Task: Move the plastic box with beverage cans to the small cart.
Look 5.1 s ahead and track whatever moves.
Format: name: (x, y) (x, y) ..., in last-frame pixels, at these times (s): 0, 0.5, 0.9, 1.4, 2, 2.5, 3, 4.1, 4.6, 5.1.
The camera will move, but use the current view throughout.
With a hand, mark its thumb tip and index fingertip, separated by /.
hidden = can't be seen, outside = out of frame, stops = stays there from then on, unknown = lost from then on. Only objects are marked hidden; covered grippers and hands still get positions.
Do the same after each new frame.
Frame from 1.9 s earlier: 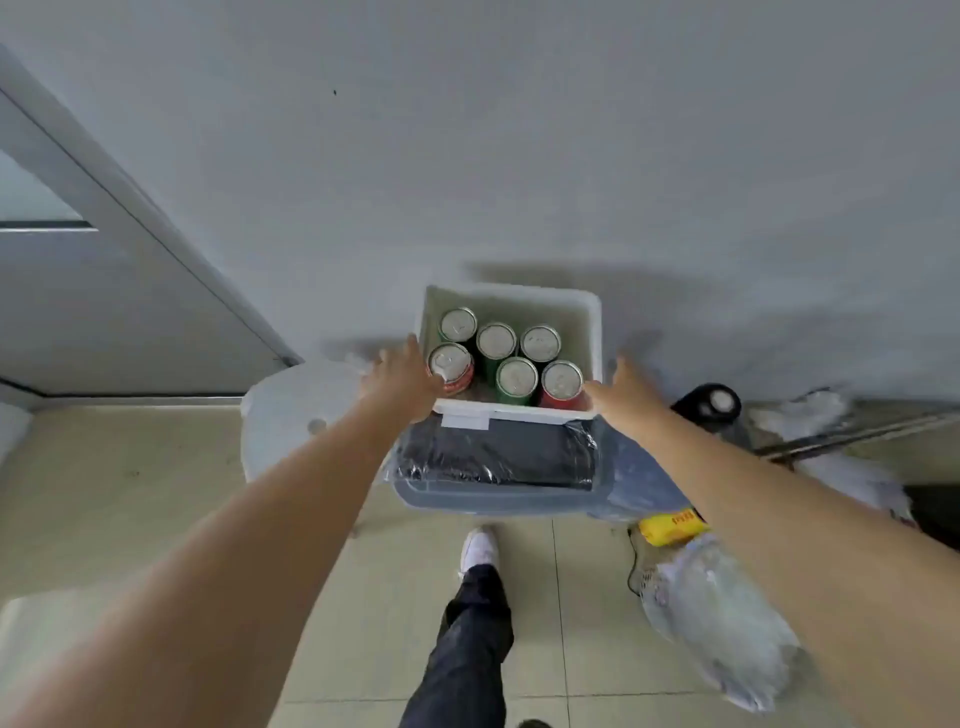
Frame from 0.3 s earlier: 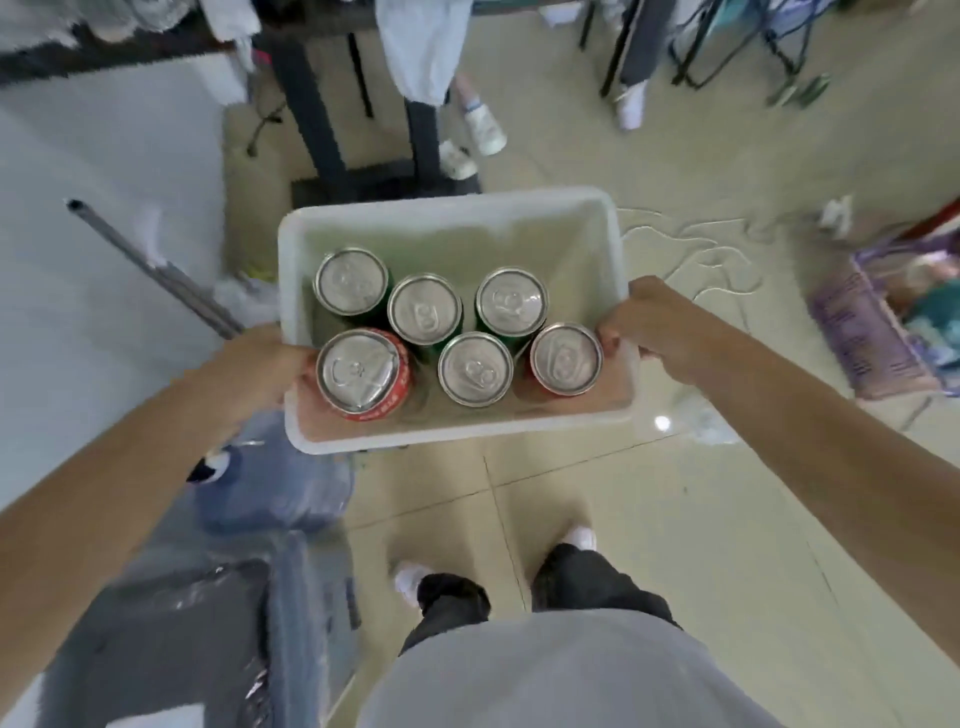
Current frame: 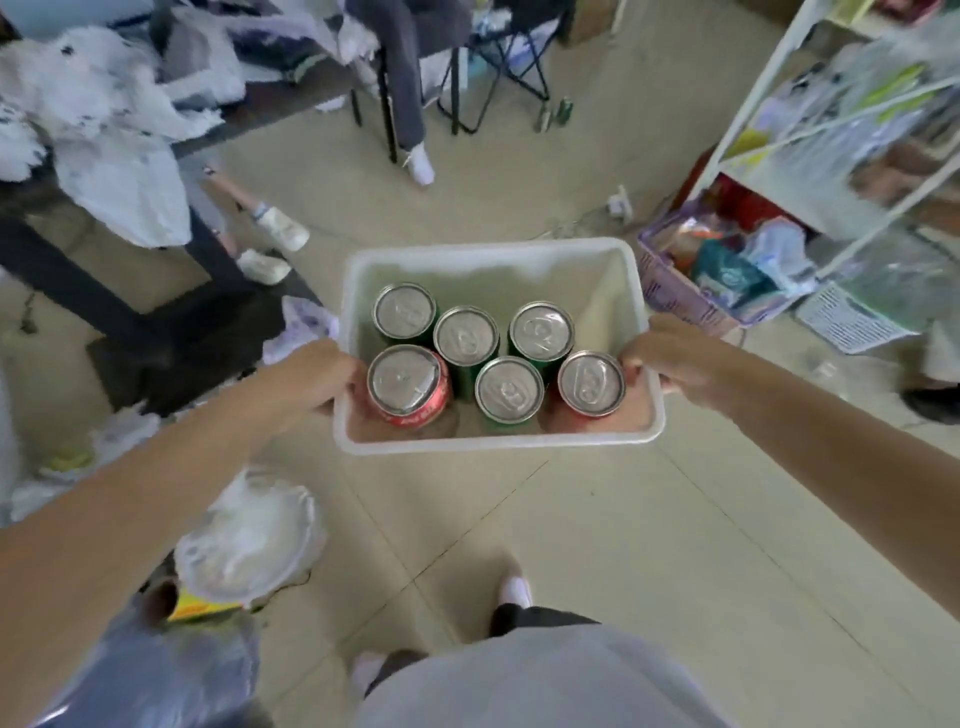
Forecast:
white plastic box: (498, 345) (632, 155) (632, 34) outside outside outside outside outside outside outside
wide red and white can: (406, 386) (561, 161) (581, 40) outside outside outside outside outside outside outside
slim green soda can: (509, 393) (631, 196) (632, 71) outside outside outside outside outside outside outside
slim green soda can: (466, 344) (615, 147) (622, 29) outside outside outside outside outside outside outside
slim green soda can: (540, 336) (670, 151) (664, 32) outside outside outside outside outside outside outside
slim green soda can: (405, 315) (585, 104) outside outside outside outside outside outside outside outside
slim red cola can: (588, 389) (687, 187) (674, 58) outside outside outside outside outside outside outside
left hand: (356, 374)/(351, 379) (528, 151)/(544, 151) (557, 25)/(568, 31) outside outside outside outside outside outside outside
right hand: (622, 369)/(609, 353) (722, 192)/(712, 182) (701, 65)/(696, 57) outside outside outside outside outside outside outside

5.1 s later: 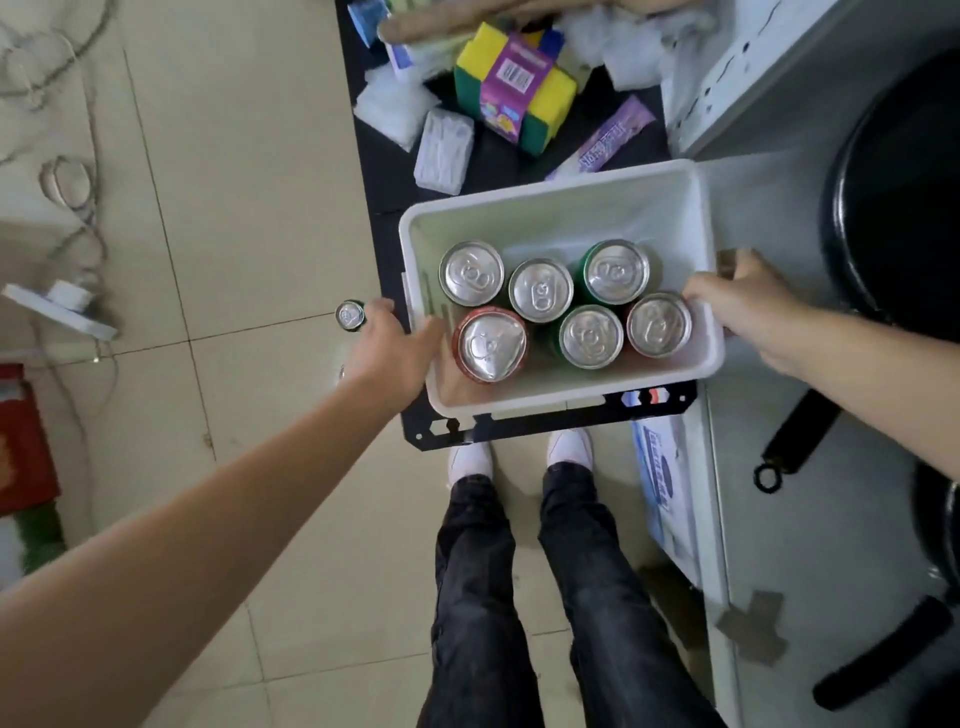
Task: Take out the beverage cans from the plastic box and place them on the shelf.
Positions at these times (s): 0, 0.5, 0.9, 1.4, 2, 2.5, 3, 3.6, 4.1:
wide red and white can: (490, 347) (500, 345) (503, 341) (827, 323) hidden hidden hidden hidden hidden
slim green soda can: (590, 338) (582, 333) (578, 332) (847, 383) hidden hidden hidden hidden hidden
slim green soda can: (614, 275) (606, 279) (606, 279) (606, 279) (606, 279) (606, 279) (606, 279) (598, 276) outside
left hand: (432, 318)/(401, 310) (513, 374)/(484, 293) (512, 378)/(498, 285) (782, 450)/(916, 148) unknown
right hand: (682, 288)/(692, 273) (557, 361)/(607, 288) (560, 363)/(601, 275) (871, 478)/outside unknown

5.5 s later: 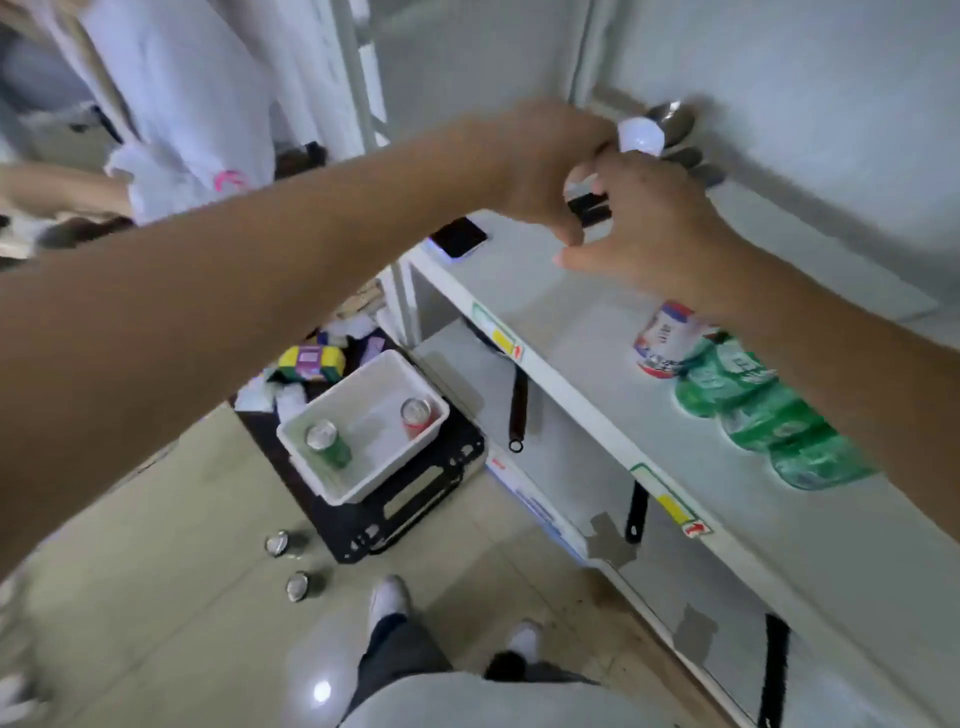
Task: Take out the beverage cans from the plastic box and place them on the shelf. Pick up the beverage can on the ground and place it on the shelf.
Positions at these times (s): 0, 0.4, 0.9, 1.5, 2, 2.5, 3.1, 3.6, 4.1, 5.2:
slim green soda can: (327, 444) (325, 435) (340, 440) (650, 429) outside (937, 508) (946, 528) stops
slim red cola can: (417, 417) (413, 419) (417, 428) (737, 442) outside outside outside stops
green Tsingtao beer can: (281, 543) (281, 543) (281, 543) (281, 543) (281, 543) (281, 543) (281, 543) (281, 543) (281, 543) (160, 604)
green Tsingtao beer can: (300, 585) (300, 585) (300, 585) (300, 585) (300, 585) (300, 585) (300, 585) (300, 585) (300, 585) (196, 573)
left hand: (580, 235)/(592, 166) (310, 447)/(315, 409) (323, 455)/(328, 421) (686, 472)/(715, 401) outside outside (441, 367)/(436, 279) outside (209, 635)/(189, 613) (153, 640)/(130, 586)
right hand: (556, 252)/(570, 177) (386, 416)/(393, 389) (411, 426)/(402, 403) (774, 494)/(762, 408) outside outside (521, 371)/(529, 349) (101, 467)/(122, 445) (237, 608)/(241, 588) (153, 623)/(146, 578)

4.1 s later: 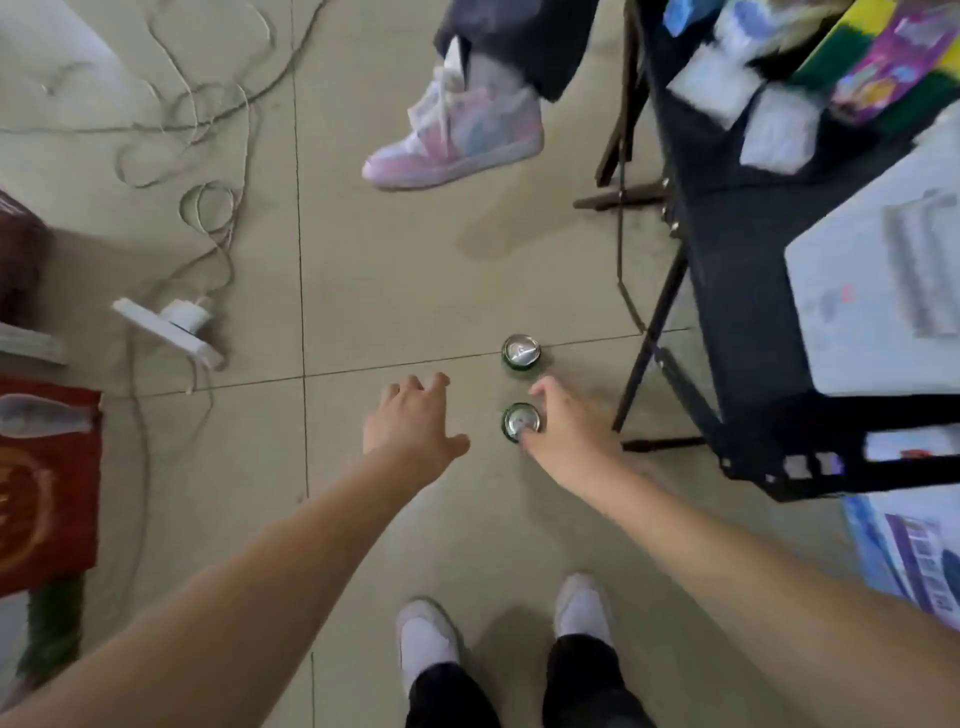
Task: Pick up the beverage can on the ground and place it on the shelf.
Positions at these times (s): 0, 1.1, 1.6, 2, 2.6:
green Tsingtao beer can: (521, 356) (692, 367) hidden hidden hidden
green Tsingtao beer can: (521, 422) (771, 343) hidden hidden hidden
left hand: (466, 432)/(443, 376) (775, 515)/(708, 239) unknown
right hand: (522, 422)/(529, 394) (819, 450)/(793, 245) unknown

